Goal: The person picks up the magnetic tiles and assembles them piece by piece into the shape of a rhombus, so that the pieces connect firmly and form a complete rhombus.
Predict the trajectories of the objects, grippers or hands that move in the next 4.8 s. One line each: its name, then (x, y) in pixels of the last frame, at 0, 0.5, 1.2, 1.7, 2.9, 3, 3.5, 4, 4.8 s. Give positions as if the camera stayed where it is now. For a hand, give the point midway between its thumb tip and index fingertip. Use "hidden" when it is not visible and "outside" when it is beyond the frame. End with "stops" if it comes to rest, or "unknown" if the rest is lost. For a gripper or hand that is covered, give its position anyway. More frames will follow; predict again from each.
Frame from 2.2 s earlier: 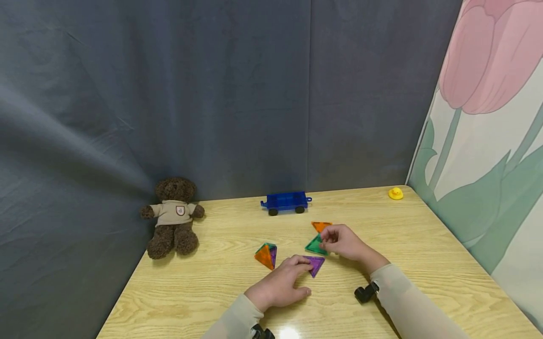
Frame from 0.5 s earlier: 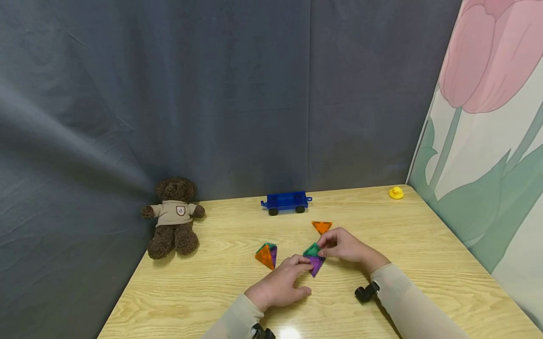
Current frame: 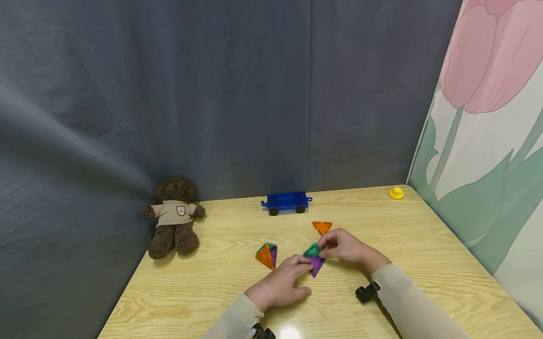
orange triangular magnetic tile: (322, 227) (322, 227) (321, 226) (321, 227) (324, 225) (325, 226) (330, 228) (336, 232) (339, 225)
right hand: (325, 253) (326, 251) (331, 237) (332, 226) (331, 228) (332, 228) (337, 232) (343, 230) (351, 227)

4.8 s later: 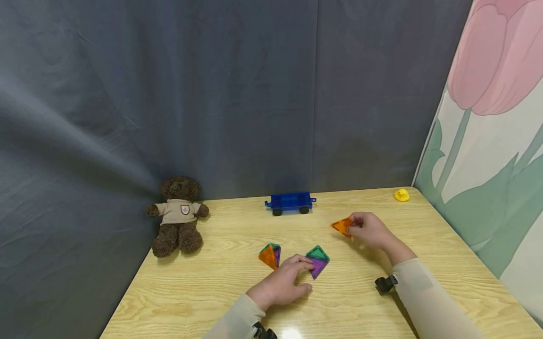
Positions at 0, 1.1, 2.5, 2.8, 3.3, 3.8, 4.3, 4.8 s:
orange triangular magnetic tile: (343, 227) (337, 229) (330, 256) (328, 259) (326, 261) (323, 263) (323, 263) (320, 266)
right hand: (355, 229) (348, 225) (339, 253) (337, 255) (336, 257) stops

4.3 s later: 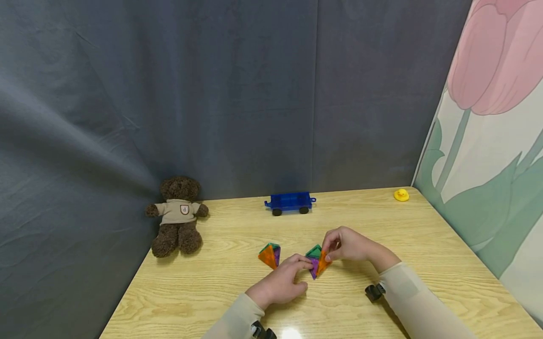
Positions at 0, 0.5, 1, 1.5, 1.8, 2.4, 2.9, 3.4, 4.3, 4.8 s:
green triangular magnetic tile: (315, 251) (314, 254) (314, 254) (314, 253) (314, 253) (314, 251) (317, 247) (320, 242) stops
purple triangular magnetic tile: (315, 266) (313, 267) (312, 269) (312, 267) (312, 267) (313, 264) (315, 257) (317, 253) stops
orange triangular magnetic tile: (323, 263) (320, 266) (319, 267) (319, 266) (319, 266) (320, 263) (324, 257) (325, 252) stops
left hand: (318, 275) (317, 275) (317, 275) (317, 275) (317, 275) (318, 274) (320, 271) (312, 254) (280, 246) (277, 251)
right hand: (330, 258) (331, 257) (328, 260) (328, 259) (328, 258) (329, 256) (333, 251) stops

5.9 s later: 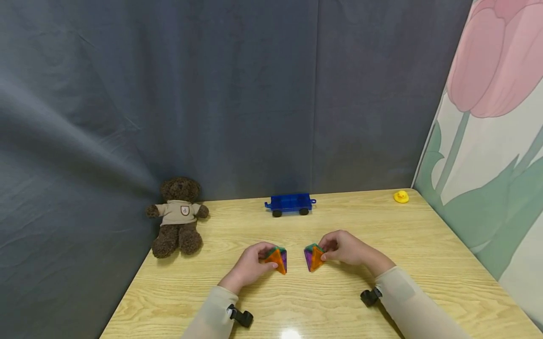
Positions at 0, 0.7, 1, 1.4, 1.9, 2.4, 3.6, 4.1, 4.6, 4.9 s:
green triangular magnetic tile: (312, 248) (310, 249) (310, 249) (309, 250) (306, 252) (305, 253) (304, 253) (305, 254) (301, 254) (301, 253)
purple triangular magnetic tile: (309, 258) (306, 260) (306, 260) (306, 261) (303, 263) (301, 265) (298, 264) (298, 264) hidden hidden
orange triangular magnetic tile: (316, 259) (314, 260) (314, 261) (313, 261) (310, 264) (308, 266) (305, 266) (304, 266) (301, 264) (301, 263)
preassembled multicolored magnetic tile pyramid: (278, 259) (279, 259) (279, 259) (280, 260) (282, 261) (286, 263) stops
right hand: (326, 255) (325, 257) (324, 257) (323, 257) (320, 261) (319, 263) (316, 260) stops

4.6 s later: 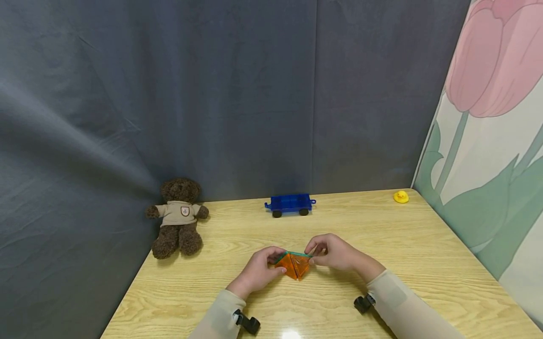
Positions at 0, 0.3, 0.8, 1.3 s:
orange triangular magnetic tile: (301, 265) (300, 264) (301, 262) (302, 254)

